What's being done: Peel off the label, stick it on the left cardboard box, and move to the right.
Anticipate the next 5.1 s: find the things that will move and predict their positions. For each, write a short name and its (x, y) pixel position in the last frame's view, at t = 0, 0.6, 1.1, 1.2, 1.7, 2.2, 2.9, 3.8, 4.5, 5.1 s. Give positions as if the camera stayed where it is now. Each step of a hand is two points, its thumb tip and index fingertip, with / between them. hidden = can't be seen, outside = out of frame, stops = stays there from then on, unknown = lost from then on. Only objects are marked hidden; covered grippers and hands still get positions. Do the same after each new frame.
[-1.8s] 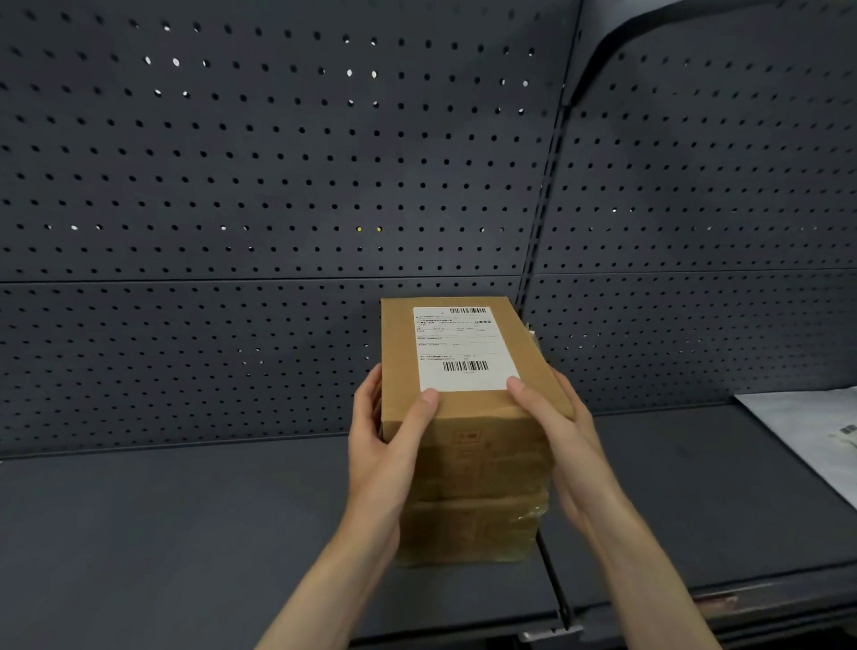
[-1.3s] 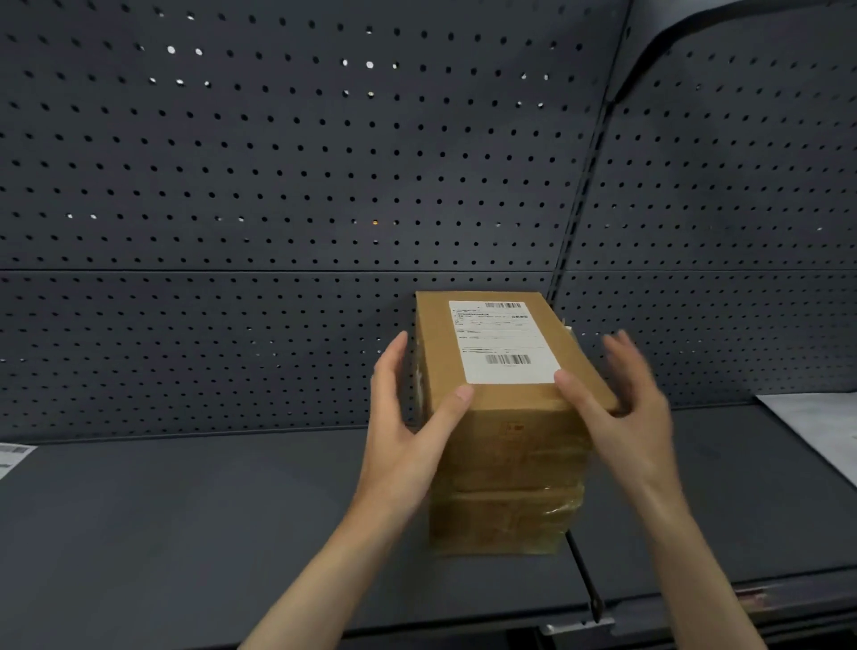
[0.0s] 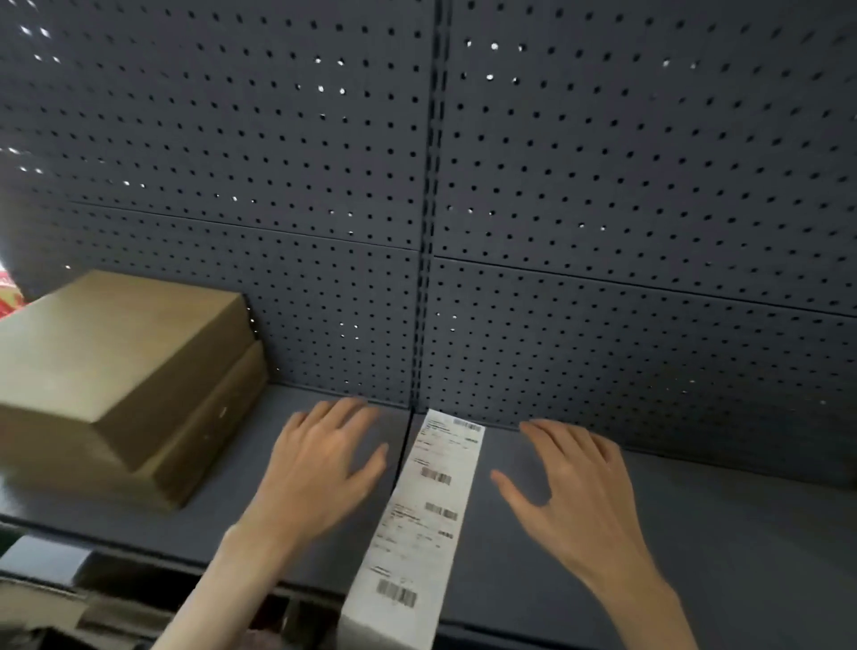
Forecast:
flat brown cardboard box: (114, 355) (114, 355) (96, 357) (96, 357) (184, 364) (499, 456) (666, 508) (675, 511) stops
long white label backing strip: (416, 529) (416, 529) (416, 529) (416, 529) (416, 529) (416, 529) (416, 529) (416, 529) (416, 529) (411, 598)
left hand: (381, 451)/(370, 426) (43, 342)/(74, 322) outside outside (56, 367)/(62, 316) (412, 462)/(405, 412) (603, 525)/(586, 475) (516, 523)/(503, 474) (395, 577)/(398, 543) (404, 574)/(388, 603)
right hand: (499, 470)/(526, 436) (129, 388)/(194, 367) (77, 372)/(154, 343) (78, 376)/(152, 343) (198, 396)/(257, 352) (598, 501)/(614, 449) (783, 549)/(766, 499) (653, 555)/(660, 502) (402, 637)/(408, 598) (456, 580)/(448, 544)

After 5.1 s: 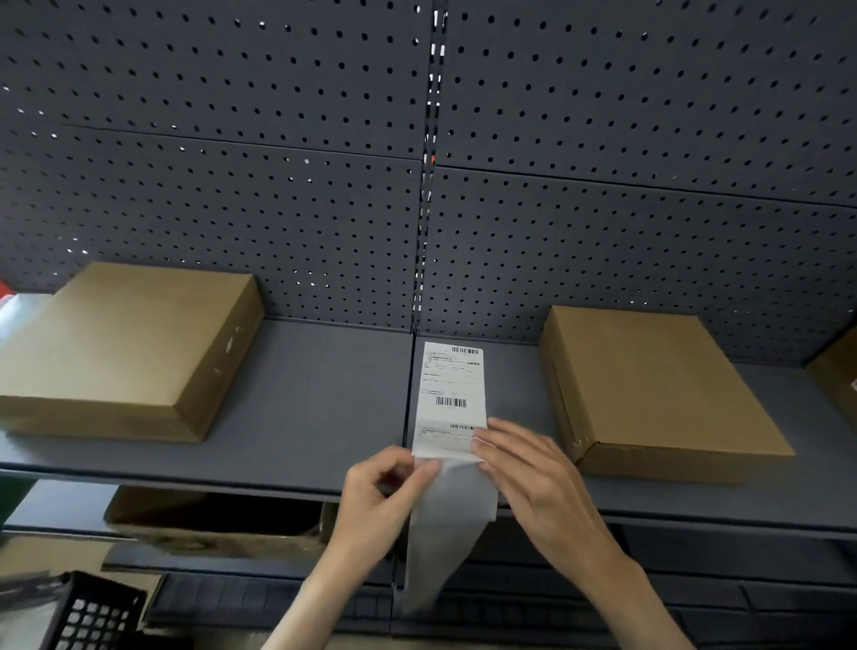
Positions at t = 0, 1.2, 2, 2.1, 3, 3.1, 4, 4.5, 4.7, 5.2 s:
white shipping label: (449, 442) (483, 408) (561, 320) (573, 318) (675, 361) (689, 366) (670, 356) (656, 362) (653, 363) (653, 369)
long white label backing strip: (449, 482) (454, 485) (448, 474) (444, 477) (429, 425) stops
left hand: (442, 462)/(431, 486) (432, 492)/(427, 520) (429, 524)/(428, 536) (430, 516)/(418, 532) (640, 317)/(639, 335) (654, 321)/(651, 331) (643, 304)/(641, 309) (629, 323)/(624, 326) (627, 324)/(620, 328) (629, 332)/(620, 336)
right hand: (488, 463)/(475, 437) (500, 365)/(491, 373) (614, 268)/(603, 272) (611, 276)/(602, 281) (704, 393)/(701, 396) (702, 409)/(701, 414) (706, 392)/(717, 391) (688, 401)/(702, 393) (682, 403)/(697, 395) (682, 398)/(702, 387)

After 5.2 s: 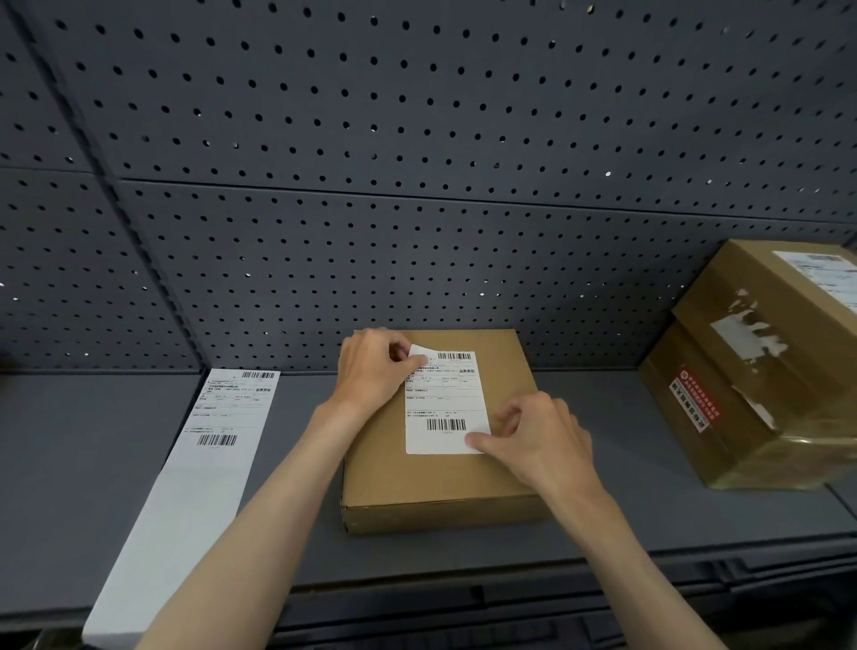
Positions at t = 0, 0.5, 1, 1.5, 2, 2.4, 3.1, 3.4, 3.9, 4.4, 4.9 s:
flat brown cardboard box: (447, 429) (447, 429) (447, 429) (447, 429) (447, 429) (447, 429) (447, 429) (447, 428) (570, 420) (564, 423) (590, 400)
white shipping label: (445, 401) (446, 401) (445, 402) (445, 402) (445, 402) (445, 402) (445, 402) (445, 403) (582, 397) (593, 401) (602, 392)
left hand: (427, 358)/(414, 364) (417, 362)/(418, 345) (419, 383)/(418, 348) (424, 423)/(424, 380) (419, 479)/(429, 432) (417, 519)/(430, 455) (356, 473)/(340, 428) (386, 484)/(353, 436) (563, 465)/(506, 425) (579, 471)/(536, 431) (439, 476)/(423, 447)
right hand: (464, 435)/(495, 416) (471, 397)/(475, 375) (463, 382)/(460, 348) (467, 420)/(461, 379) (477, 474)/(465, 430) (478, 515)/(469, 455) (533, 458)/(552, 418) (509, 466)/(547, 424) (686, 454)/(692, 417) (699, 458)/(710, 418) (572, 472)/(571, 441)

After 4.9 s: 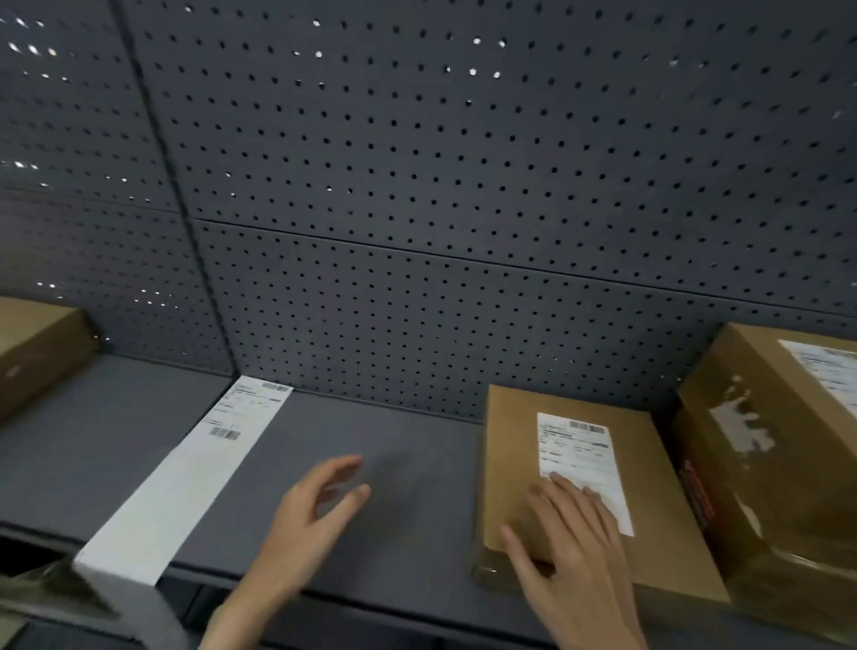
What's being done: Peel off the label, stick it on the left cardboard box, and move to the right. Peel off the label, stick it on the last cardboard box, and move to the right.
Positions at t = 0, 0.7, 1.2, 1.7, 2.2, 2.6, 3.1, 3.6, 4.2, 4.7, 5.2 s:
flat brown cardboard box: (37, 348) (37, 348) (37, 348) outside (113, 386) (317, 438) (348, 454) (332, 448) stops
long white label backing strip: (183, 485) (183, 485) (183, 485) (183, 485) (183, 485) (183, 485) (183, 485) (183, 485) (183, 485) (150, 500) (155, 501)
left hand: (369, 494)/(370, 469) (24, 408)/(55, 378) outside outside outside (222, 443)/(214, 404) (266, 465)/(259, 429) (252, 454)/(247, 418) (135, 529)/(163, 498) (127, 471)/(120, 479) (153, 465)/(154, 439)
right hand: (509, 529)/(524, 501) (132, 443)/(189, 421) outside/(6, 382) outside (51, 405)/(148, 376) (334, 470)/(397, 437) (392, 484)/(438, 454) (399, 480)/(433, 440) (131, 592)/(160, 548) (121, 568)/(130, 555) (110, 565)/(137, 536)

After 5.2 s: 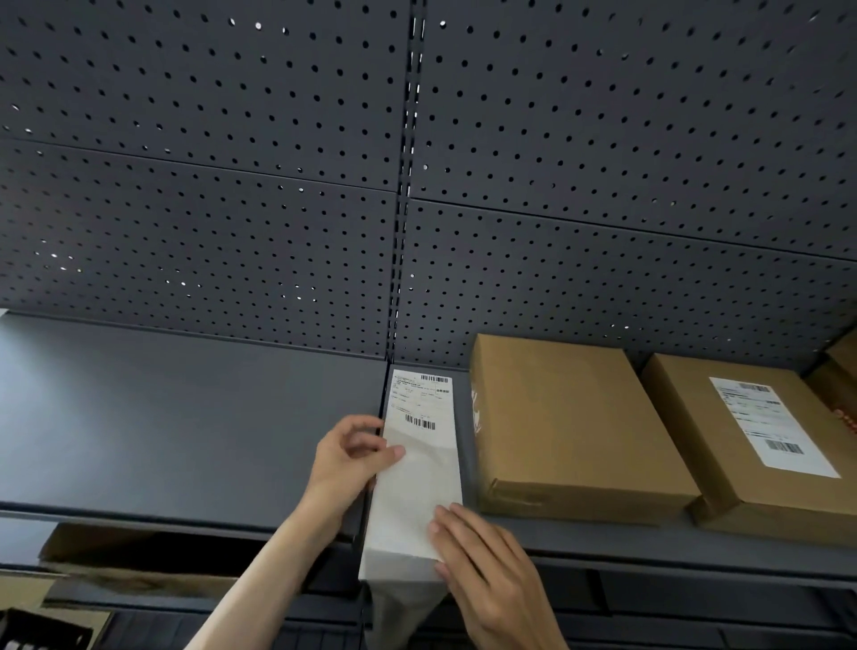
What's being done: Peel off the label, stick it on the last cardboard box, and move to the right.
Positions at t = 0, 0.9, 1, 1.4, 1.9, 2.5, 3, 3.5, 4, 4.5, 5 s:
white shipping label: (422, 402) (421, 385) (422, 383) (425, 383) (432, 386) (481, 335) (530, 292) (553, 316) (534, 373) (569, 384) (575, 394)
long white label backing strip: (414, 489) (408, 504) (409, 504) (408, 505) (414, 496) (413, 486) (413, 469) (439, 448) stops
left hand: (407, 455)/(385, 430) (407, 434)/(413, 417) (406, 435)/(411, 419) (410, 439)/(418, 417) (404, 445)/(412, 436) (393, 452)/(408, 448) (381, 445)/(386, 431) (464, 378)/(473, 372) (517, 328)/(527, 349) (561, 330)/(567, 342) (560, 346)/(561, 354)
right hand: (438, 553)/(433, 524) (393, 410)/(394, 406) (399, 406)/(398, 402) (408, 406)/(414, 415) (448, 355)/(442, 368) (519, 278)/(512, 287) (584, 236)/(578, 242) (605, 278)/(598, 284) (545, 417)/(545, 409) (613, 403)/(614, 397) (617, 430)/(624, 428)

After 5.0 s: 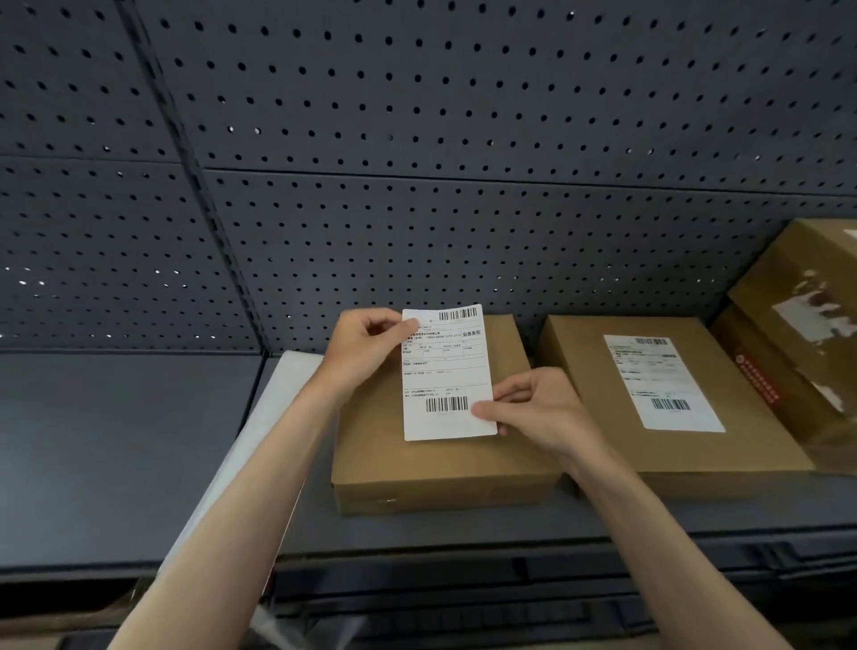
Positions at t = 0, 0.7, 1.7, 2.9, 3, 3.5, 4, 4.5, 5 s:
left hand: (415, 323)/(419, 332) (425, 352)/(419, 342) (423, 350)/(400, 351) (434, 388)/(434, 344) (425, 392)/(422, 348) (423, 424)/(424, 372) (414, 462)/(417, 414) (384, 495)/(404, 440) (363, 436)/(337, 399)
right hand: (474, 412)/(484, 407) (456, 416)/(475, 404) (456, 415)/(492, 395) (440, 389)/(437, 347) (455, 388)/(454, 346) (461, 419)/(455, 373) (472, 456)/(461, 410) (498, 481)/(480, 434) (505, 451)/(547, 390)

